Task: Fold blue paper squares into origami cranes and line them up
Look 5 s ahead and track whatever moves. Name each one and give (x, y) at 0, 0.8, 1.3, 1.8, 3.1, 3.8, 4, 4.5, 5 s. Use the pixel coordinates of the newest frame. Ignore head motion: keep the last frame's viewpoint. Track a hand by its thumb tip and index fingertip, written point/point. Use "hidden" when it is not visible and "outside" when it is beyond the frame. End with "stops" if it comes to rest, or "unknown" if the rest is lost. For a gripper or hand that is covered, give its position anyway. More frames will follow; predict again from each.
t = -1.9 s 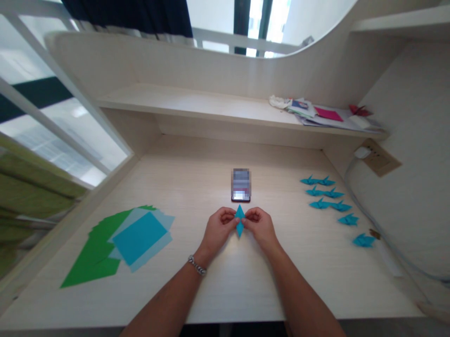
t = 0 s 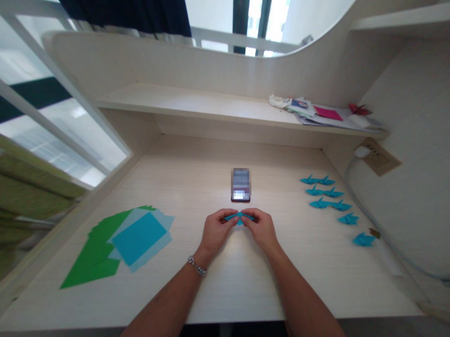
partly folded blue origami paper: (240, 217) (240, 217) (240, 222) (240, 228) stops

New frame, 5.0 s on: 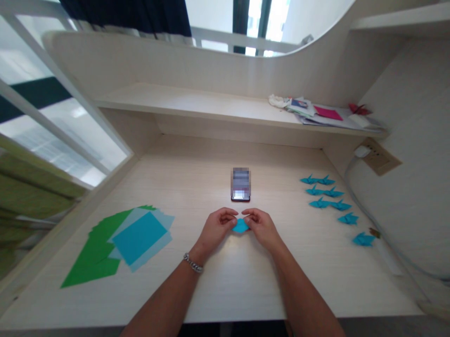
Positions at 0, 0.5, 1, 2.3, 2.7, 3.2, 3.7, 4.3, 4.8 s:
partly folded blue origami paper: (240, 226) (240, 223) (238, 216) (239, 223) stops

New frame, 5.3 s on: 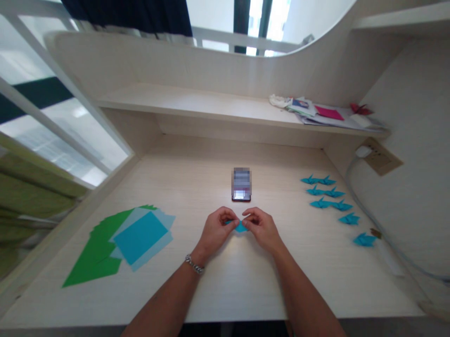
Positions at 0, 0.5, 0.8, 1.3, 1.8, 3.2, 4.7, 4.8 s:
right hand: (244, 224)/(243, 216) (245, 221)/(245, 216) (243, 223)/(242, 221) (246, 222)/(244, 225) (246, 222)/(244, 225) (245, 219)/(243, 215) (244, 222)/(243, 221) (243, 222)/(243, 220)

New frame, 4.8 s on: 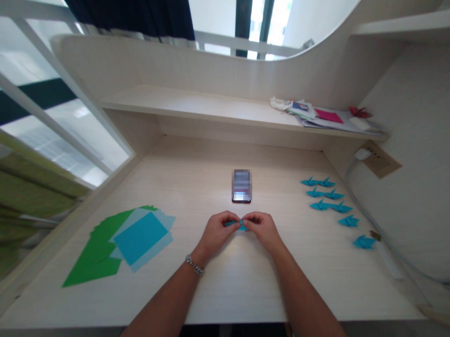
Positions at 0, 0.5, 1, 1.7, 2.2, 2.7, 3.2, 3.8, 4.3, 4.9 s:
partly folded blue origami paper: (241, 226) (240, 225) (240, 227) (241, 225) (239, 223) (238, 213) (243, 216) (240, 221) (240, 227) (240, 225)
left hand: (240, 224)/(240, 222) (237, 222)/(240, 219) (240, 224)/(236, 218) (240, 222)/(239, 214) (237, 221)/(234, 216) (232, 214)/(232, 210) (238, 218)/(239, 211) (239, 222)/(240, 219) stops

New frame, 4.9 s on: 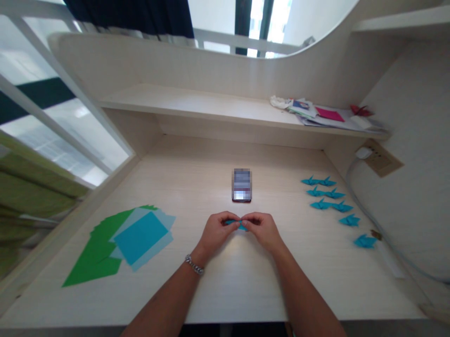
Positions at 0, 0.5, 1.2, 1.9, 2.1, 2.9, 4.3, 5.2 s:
partly folded blue origami paper: (240, 225) (240, 224) (241, 224) (241, 224) (240, 223) (239, 226) (239, 214) (239, 213)
left hand: (240, 223)/(241, 221) (239, 222)/(238, 218) (240, 222)/(238, 217) (238, 219)/(239, 211) (238, 221)/(237, 215) (239, 222)/(237, 220) (239, 217)/(241, 212) (239, 216)/(242, 211)

